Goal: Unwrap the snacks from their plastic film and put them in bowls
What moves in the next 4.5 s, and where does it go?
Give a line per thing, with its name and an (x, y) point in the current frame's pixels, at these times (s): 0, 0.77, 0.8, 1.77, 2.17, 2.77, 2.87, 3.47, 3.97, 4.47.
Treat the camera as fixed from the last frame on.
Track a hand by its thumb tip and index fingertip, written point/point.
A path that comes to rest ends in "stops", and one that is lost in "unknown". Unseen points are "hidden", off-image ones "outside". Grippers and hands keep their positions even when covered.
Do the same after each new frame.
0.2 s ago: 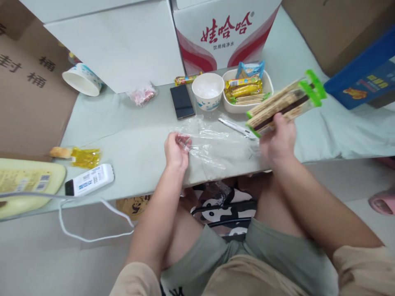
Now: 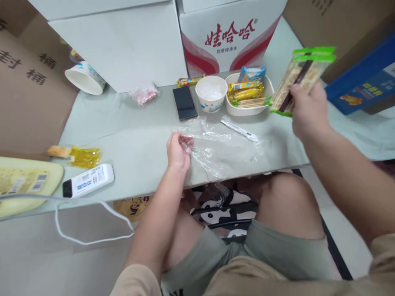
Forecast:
green-edged wafer snack pack: (301, 81) (264, 89) (264, 87) (269, 82) stops
clear plastic film: (216, 148) (221, 149) (221, 149) (219, 153) (223, 142) (217, 149) (216, 146) (215, 152) (219, 168) (214, 142)
left hand: (182, 133)/(180, 137) (183, 131)/(182, 138) (183, 132)/(183, 138) (222, 199)/(221, 169) (191, 155)/(187, 155) (177, 135)/(173, 140) (176, 134)/(173, 139) (183, 147)/(178, 139) (198, 154)/(196, 138) (201, 143)/(198, 136)
right hand: (293, 86)/(290, 77) (256, 58)/(262, 72) (256, 58)/(262, 72) (252, 156)/(249, 163) (256, 142)/(255, 131) (257, 138)/(254, 144) (255, 139)/(252, 147) (248, 153)/(250, 138) (237, 169)/(233, 142) (220, 142)/(221, 144)

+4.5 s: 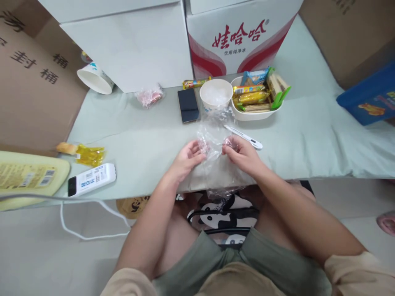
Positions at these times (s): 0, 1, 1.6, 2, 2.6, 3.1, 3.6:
clear plastic film: (215, 148) (214, 157) (210, 157) (214, 149) (216, 151) (212, 148) (219, 146)
left hand: (202, 149)/(199, 141) (196, 148)/(198, 148) (202, 154)/(190, 132) (209, 152)/(207, 149) (197, 147)/(194, 152) (204, 151)/(193, 135) (216, 150)/(207, 137)
right hand: (222, 149)/(223, 150) (234, 146)/(226, 144) (223, 152)/(227, 126) (219, 145)/(221, 146) (241, 135)/(230, 146) (223, 147)/(227, 131) (219, 152)/(226, 129)

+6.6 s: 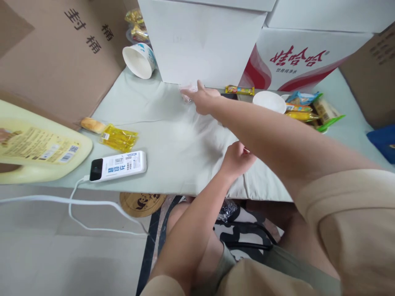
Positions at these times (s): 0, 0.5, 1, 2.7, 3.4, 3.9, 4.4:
pink snack packet: (188, 94) (194, 112) (247, 149) hidden (263, 154) (252, 155) (251, 153)
clear plastic film: (187, 92) (191, 112) (254, 149) hidden (281, 154) (256, 151) (268, 152)
left hand: (259, 150)/(254, 153) (260, 159)/(249, 164) (245, 155)/(238, 140) unknown
right hand: (201, 108)/(184, 93) (208, 126)/(193, 116) (258, 170)/(253, 149) (285, 156)/(278, 145) (272, 165)/(271, 146) (303, 150)/(297, 146) (296, 156)/(289, 150)

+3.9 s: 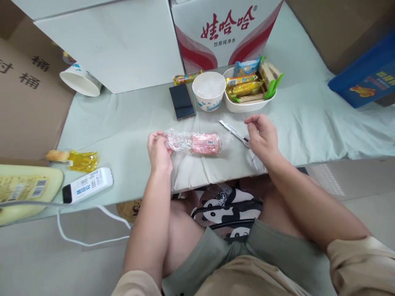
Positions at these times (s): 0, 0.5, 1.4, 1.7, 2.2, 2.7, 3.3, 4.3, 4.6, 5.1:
pink snack packet: (205, 144) (203, 142) (208, 144) (209, 151) (209, 151) (205, 154) (226, 162) (238, 70) (237, 72) (245, 69)
clear plastic film: (194, 142) (198, 142) (198, 143) (204, 165) (207, 160) (204, 162) (199, 158) (205, 154) (207, 155) (198, 158)
left hand: (168, 138)/(162, 134) (171, 139)/(163, 127) (175, 151)/(177, 153) (184, 168)/(185, 167) (184, 149)/(181, 138) (182, 134)/(175, 143) (173, 130)/(171, 136) (171, 129)/(168, 134) (173, 128)/(171, 134) (179, 133)/(175, 134)
right hand: (244, 127)/(241, 124) (244, 134)/(237, 129) (231, 150)/(224, 152) (228, 172)/(225, 173) (235, 148)/(227, 133) (215, 158)/(203, 144) (231, 162)/(221, 154) (240, 72)/(246, 60) (243, 74)/(241, 50) (220, 167)/(205, 153)

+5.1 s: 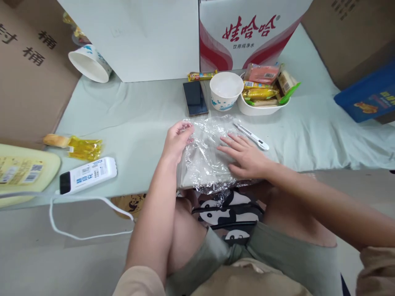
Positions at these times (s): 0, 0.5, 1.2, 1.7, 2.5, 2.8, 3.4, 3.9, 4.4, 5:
clear plastic film: (210, 155) (208, 164) (223, 161) (216, 162) (223, 151) (224, 147) (223, 152) (218, 150) (216, 150) (214, 148)
left hand: (194, 127)/(191, 128) (167, 121)/(166, 123) (202, 162)/(205, 147) (190, 138)/(189, 141) (189, 144)/(180, 150) (183, 130)/(176, 139) (186, 141)/(182, 133) (185, 137)/(175, 129) (182, 138)/(181, 135) (185, 135)/(185, 125)
right hand: (230, 166)/(217, 151) (229, 177)/(220, 156) (262, 152)/(258, 131) (253, 179)/(246, 179) (260, 146)/(259, 144) (267, 144)/(263, 150) (260, 144)/(261, 141) (255, 154)/(256, 144) (253, 158)/(248, 150) (244, 162)/(242, 154)

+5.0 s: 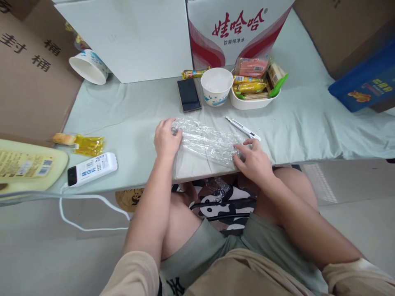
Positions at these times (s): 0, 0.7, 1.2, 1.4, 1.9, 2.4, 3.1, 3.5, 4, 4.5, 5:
clear plastic film: (207, 142) (216, 158) (209, 134) (211, 130) (209, 134) (214, 138) (209, 142) (211, 128) (212, 135) (212, 135) (223, 121)
left hand: (179, 131)/(178, 121) (194, 136)/(191, 119) (190, 126)/(191, 122) (205, 132)/(201, 131) (198, 127)/(194, 126) (194, 131)/(196, 134) (197, 133)/(192, 117) (203, 133)/(199, 130) (201, 133)/(199, 126) (201, 138)/(195, 128) (192, 127)/(184, 121)
right hand: (235, 155)/(234, 147) (235, 157)/(234, 137) (217, 127)/(221, 130) (220, 123)/(223, 118) (219, 132)/(215, 124) (226, 131)/(224, 134) (214, 137)/(217, 133) (216, 129)/(219, 127) (221, 129)/(216, 126) (224, 129)/(228, 123) (230, 117)/(233, 120)

